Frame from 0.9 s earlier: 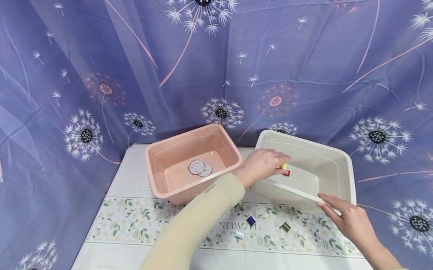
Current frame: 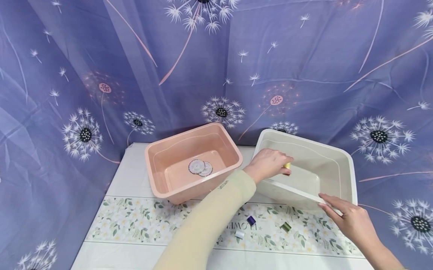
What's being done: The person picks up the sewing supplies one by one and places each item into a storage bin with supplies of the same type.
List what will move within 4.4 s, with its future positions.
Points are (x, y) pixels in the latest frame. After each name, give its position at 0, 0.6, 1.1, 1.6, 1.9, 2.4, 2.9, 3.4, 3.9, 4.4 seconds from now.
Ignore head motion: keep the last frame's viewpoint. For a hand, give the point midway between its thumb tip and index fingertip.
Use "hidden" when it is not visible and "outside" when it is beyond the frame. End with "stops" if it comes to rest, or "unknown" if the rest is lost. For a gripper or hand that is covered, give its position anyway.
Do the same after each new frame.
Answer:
left hand: (292, 170) (288, 171) (293, 167) (295, 165) (295, 165) (290, 167) (276, 172) (262, 179) (253, 189) (249, 195)

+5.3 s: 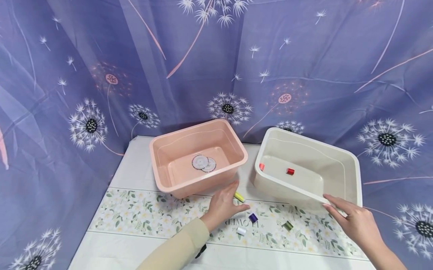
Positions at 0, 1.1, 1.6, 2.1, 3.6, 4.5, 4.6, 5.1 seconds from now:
long yellow thread spool: (239, 197) (239, 197) (239, 197) (241, 197) (241, 197) (232, 208) (232, 208) (230, 204)
left hand: (245, 193) (244, 195) (245, 195) (246, 194) (249, 194) (240, 204) (240, 204) (234, 203)

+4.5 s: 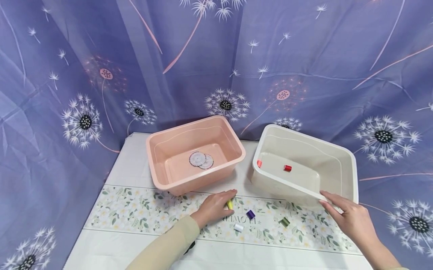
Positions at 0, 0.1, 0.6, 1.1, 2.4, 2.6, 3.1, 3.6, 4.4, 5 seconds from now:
long yellow thread spool: (230, 205) (229, 205) (227, 201) (227, 201) (243, 187) (245, 183) (255, 170) (266, 163) (283, 156) (284, 160)
left hand: (238, 201) (237, 201) (231, 200) (232, 200) (249, 186) (250, 181) (260, 169) (271, 161) (289, 155) (290, 160)

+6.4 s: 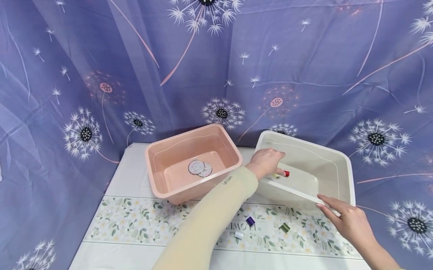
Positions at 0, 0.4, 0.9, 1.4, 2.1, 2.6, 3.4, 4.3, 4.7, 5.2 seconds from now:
left hand: (286, 168) (290, 165) (287, 164) (275, 165) (264, 187) (255, 200) (248, 223) (243, 231) (243, 234) (244, 235)

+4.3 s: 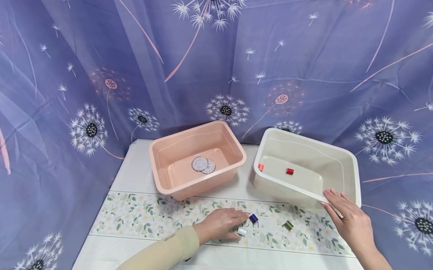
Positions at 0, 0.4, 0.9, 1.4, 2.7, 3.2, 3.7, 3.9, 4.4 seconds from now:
white thread spool: (242, 232) (241, 232) (242, 232) (242, 232) (245, 210) (248, 205) (254, 196) (257, 193) (264, 184)
left hand: (246, 228) (246, 231) (247, 232) (247, 232) (249, 213) (251, 205) (258, 196) (260, 192) (268, 184)

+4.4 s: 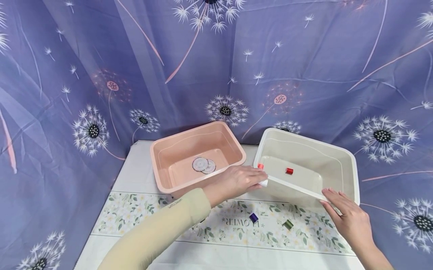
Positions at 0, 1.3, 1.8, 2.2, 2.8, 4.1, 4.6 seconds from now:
white thread spool: (263, 182) (278, 172) (283, 170) (287, 167) (290, 166) (289, 163) (289, 162)
left hand: (267, 182) (282, 172) (286, 169) (290, 167) stops

